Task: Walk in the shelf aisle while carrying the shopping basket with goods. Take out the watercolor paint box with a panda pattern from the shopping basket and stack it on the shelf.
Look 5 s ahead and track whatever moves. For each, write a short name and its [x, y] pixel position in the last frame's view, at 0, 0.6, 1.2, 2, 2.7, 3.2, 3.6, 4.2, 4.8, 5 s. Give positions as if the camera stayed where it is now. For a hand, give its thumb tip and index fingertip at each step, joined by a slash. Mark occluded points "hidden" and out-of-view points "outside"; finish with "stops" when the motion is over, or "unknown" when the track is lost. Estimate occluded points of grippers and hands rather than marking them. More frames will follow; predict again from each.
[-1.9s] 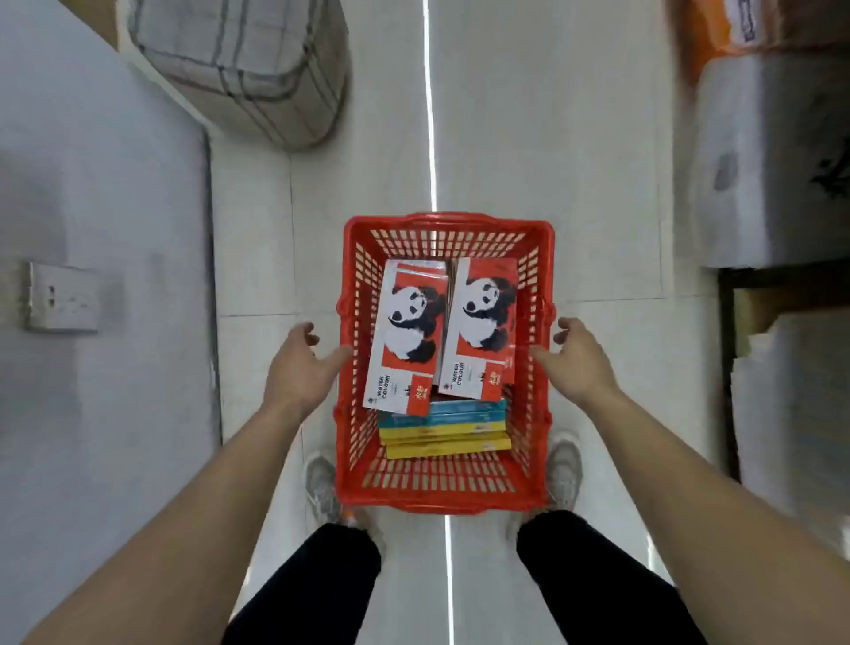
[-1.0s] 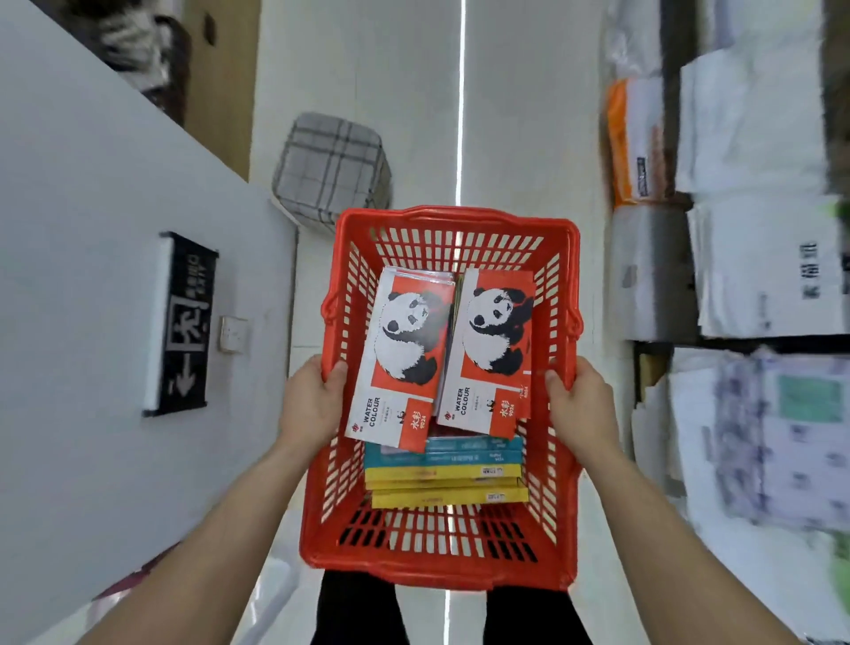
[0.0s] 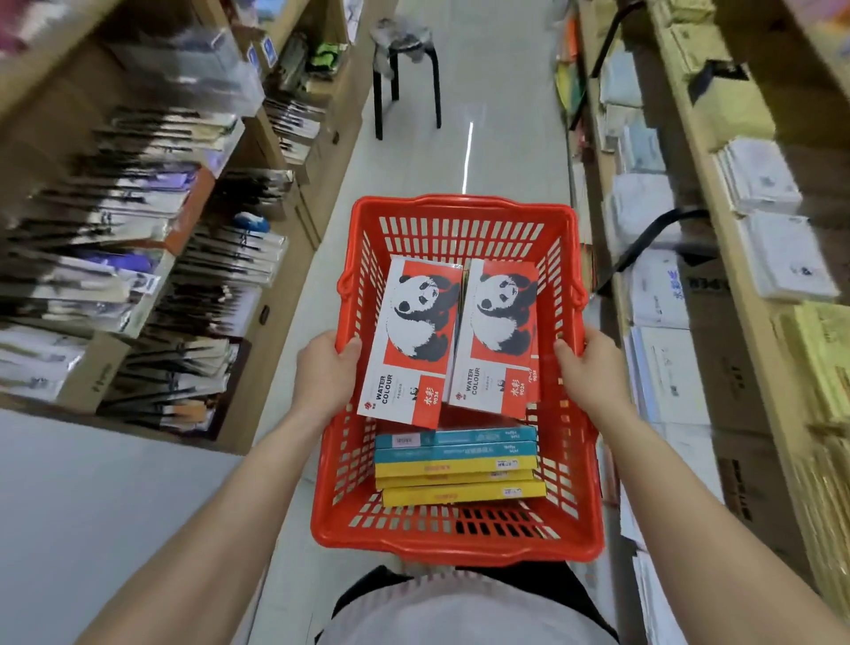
red plastic shopping basket: [460, 375] [453, 131] [427, 1] outside outside outside stops
stack of panda watercolor boxes: [410, 340] [410, 340] [410, 340] [410, 340] [410, 340] [410, 340] outside outside outside outside
stack of panda watercolor boxes: [494, 338] [494, 338] [494, 338] [494, 338] [494, 338] [494, 338] [494, 338] [494, 338] outside outside
left hand: [358, 334]/[362, 348] [378, 98]/[383, 108] outside outside outside outside outside outside outside outside
right hand: [559, 340]/[557, 336] [513, 88]/[514, 92] outside outside outside outside outside outside outside outside

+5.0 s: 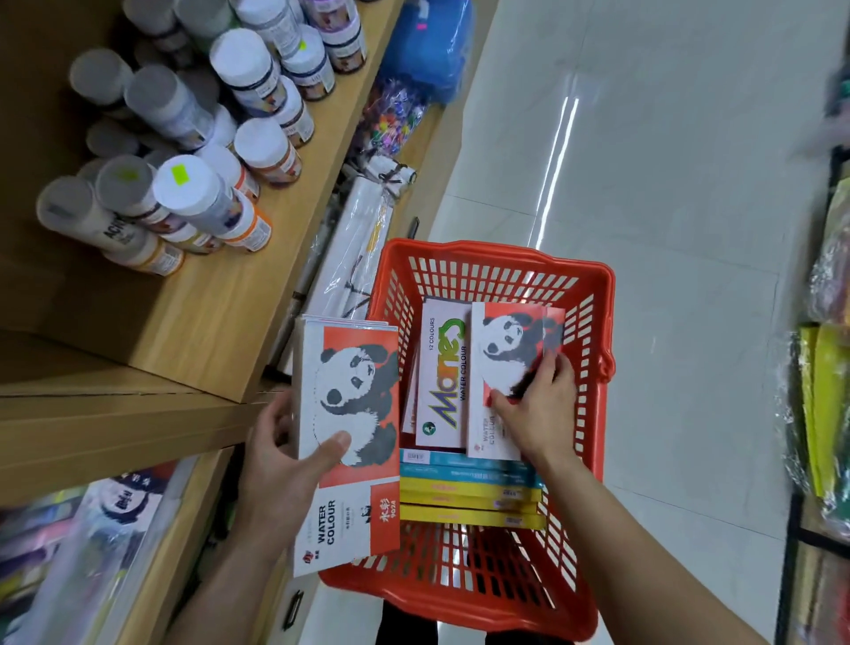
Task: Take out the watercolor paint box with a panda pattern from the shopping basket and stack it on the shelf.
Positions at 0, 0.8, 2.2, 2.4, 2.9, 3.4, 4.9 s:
stack of panda watercolor boxes: [347, 443] [373, 445] [325, 465] [328, 465] [332, 467] outside hidden
stack of panda watercolor boxes: [514, 379] [483, 373] [419, 363] [419, 364] [419, 364] [511, 596] hidden
left hand: [352, 436]/[293, 394] [371, 442]/[324, 402] [333, 460]/[271, 421] [332, 464]/[279, 419] [328, 464]/[299, 430] outside unknown
right hand: [490, 393]/[548, 357] [472, 401]/[548, 358] [413, 386]/[438, 354] [418, 401]/[432, 359] [412, 371]/[446, 358] outside/[607, 464] unknown

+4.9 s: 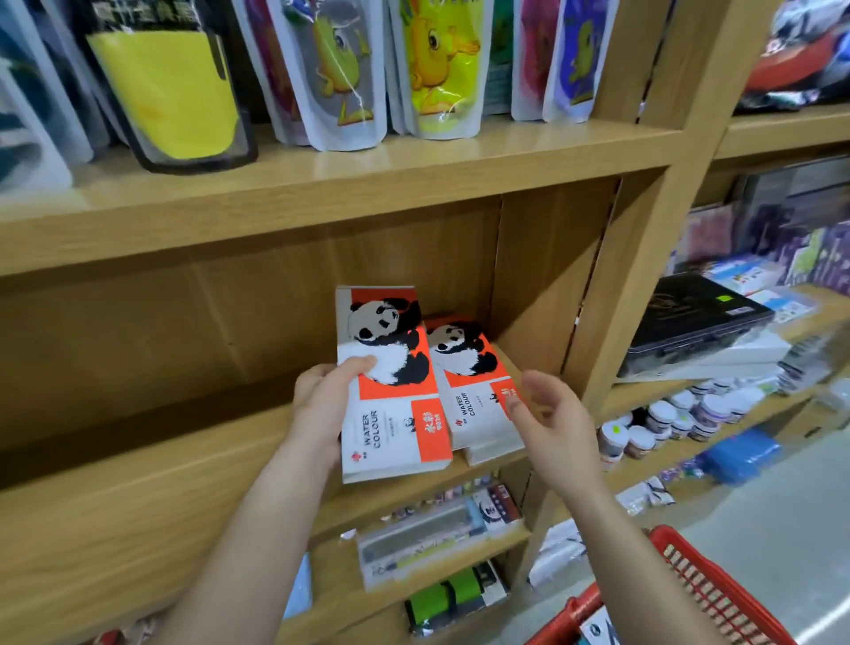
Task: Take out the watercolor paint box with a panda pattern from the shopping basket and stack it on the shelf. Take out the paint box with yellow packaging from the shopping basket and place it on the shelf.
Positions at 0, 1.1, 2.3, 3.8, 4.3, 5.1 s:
red plastic shopping basket: [677, 612] [677, 612] [677, 612] outside outside outside
stack of panda watercolor boxes: [390, 382] [489, 330] [495, 321] stops
stack of panda watercolor boxes: [475, 388] [485, 378] [497, 376] stops
left hand: [374, 367]/[363, 374] [494, 387]/[471, 355] [562, 531]/[564, 524] [590, 627]/[589, 585] outside/[580, 599] outside/[635, 626]
right hand: [508, 395]/[523, 369] [505, 420]/[535, 366] [634, 547]/[645, 530] outside outside outside

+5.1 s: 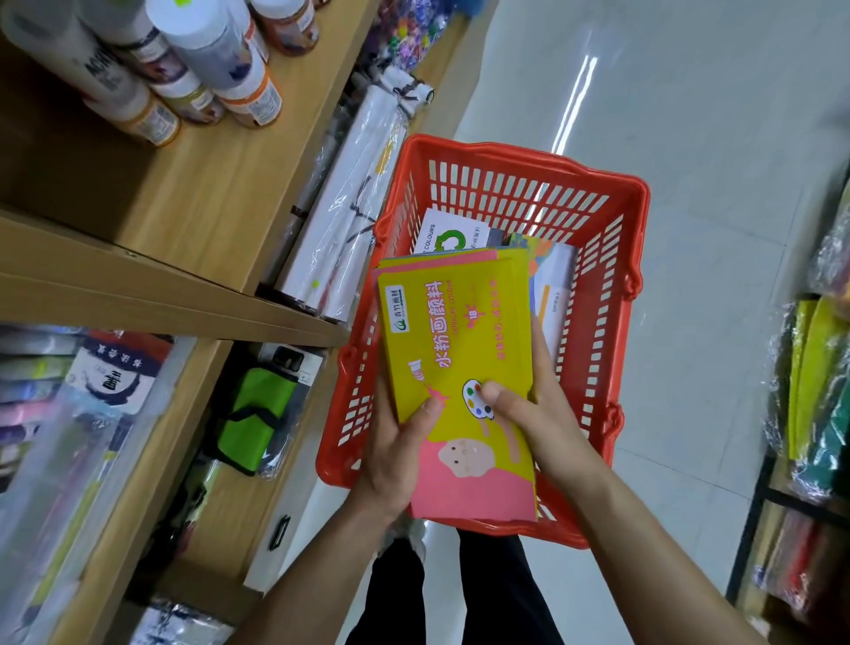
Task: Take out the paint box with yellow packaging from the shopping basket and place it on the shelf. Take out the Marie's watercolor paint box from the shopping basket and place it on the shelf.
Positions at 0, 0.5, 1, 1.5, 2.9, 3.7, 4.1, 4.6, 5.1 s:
stack of yellow and blue paint boxes: [460, 383] [471, 551] hidden hidden hidden hidden hidden hidden hidden
stack of Marie's watercolor boxes: [452, 239] [452, 239] [452, 239] [452, 239] [452, 239] [452, 239] [439, 291] [435, 307] [432, 320]
left hand: [441, 396]/[416, 342] [402, 440]/[305, 292] unknown
right hand: [476, 383]/[515, 310] [511, 371]/[523, 257] unknown

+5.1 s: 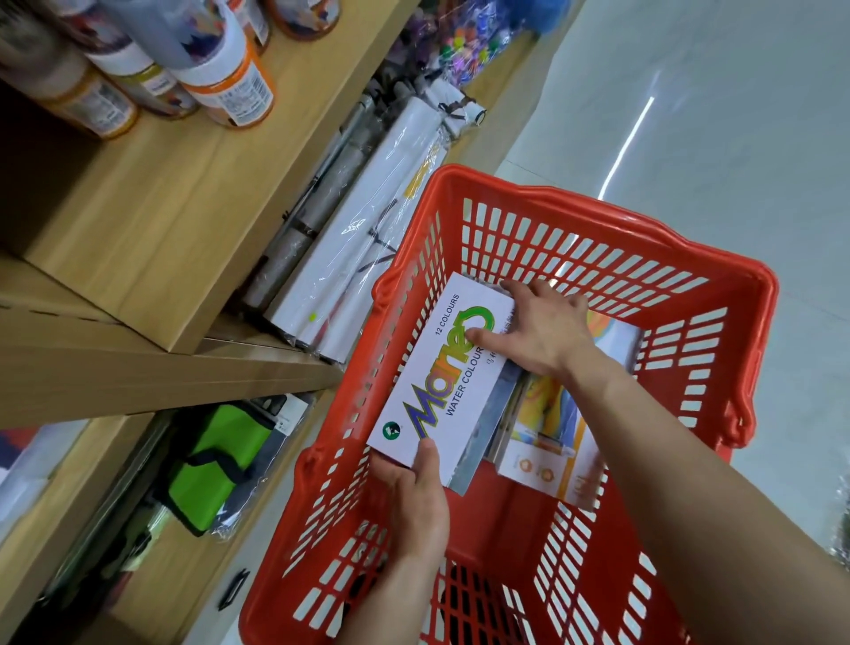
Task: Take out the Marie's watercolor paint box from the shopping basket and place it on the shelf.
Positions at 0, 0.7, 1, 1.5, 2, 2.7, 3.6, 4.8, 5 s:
stack of Marie's watercolor boxes: [444, 378] [439, 389] [448, 382] [448, 380] [454, 389] [456, 425] [381, 418] hidden hidden
left hand: [425, 436]/[372, 430] [424, 444]/[384, 449] [434, 444]/[392, 444] [449, 441]/[406, 436] [445, 468]/[385, 452] [354, 589]/[270, 514] [217, 519]/[184, 411] unknown
right hand: [469, 328]/[502, 290] [459, 339]/[495, 302] [461, 329]/[493, 305] [459, 332]/[487, 314] [473, 346]/[491, 303] [555, 409]/[571, 373] [470, 450]/[483, 410] unknown

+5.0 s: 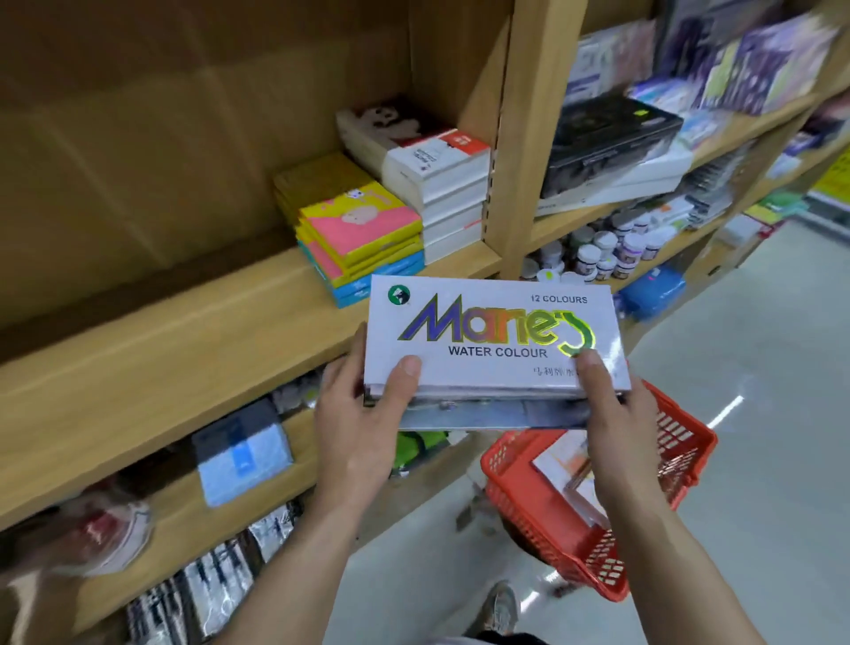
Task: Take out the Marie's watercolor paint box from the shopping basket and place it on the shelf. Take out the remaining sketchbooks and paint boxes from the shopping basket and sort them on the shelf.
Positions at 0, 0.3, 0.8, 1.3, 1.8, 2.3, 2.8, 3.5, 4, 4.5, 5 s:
red plastic shopping basket: [600, 476] [600, 476] [600, 476] [600, 476] [600, 476] [600, 476] [600, 476] [600, 476] [600, 476] [587, 461] [588, 458]
stack of Marie's watercolor boxes: [494, 346] [294, 328] [127, 328] [184, 322] [202, 303] [257, 250] [258, 249] [254, 256] hidden hidden hidden
white paint box with colorful artwork: [591, 489] [591, 489] [591, 489] [591, 489] [591, 489] [591, 489] [591, 489] [591, 489] [591, 489] [609, 488] [616, 484]
left hand: [407, 362]/[393, 333] [165, 359]/[180, 363] outside/[6, 369] [156, 434]/[134, 402] [208, 388]/[184, 374] [279, 325]/[208, 266] [272, 315]/[209, 258] [455, 457]/[449, 441] [569, 472]/[558, 452] [604, 493]/[581, 466] [617, 483]/[600, 458]
right hand: [584, 355]/[571, 342] [375, 308]/[378, 294] [175, 280]/[210, 305] [197, 343]/[233, 300] [238, 360]/[247, 305] [331, 328]/[343, 287] [316, 313]/[327, 263] [532, 429]/[541, 410] [662, 502]/[686, 493] [650, 499]/[690, 482] [649, 495]/[692, 478]

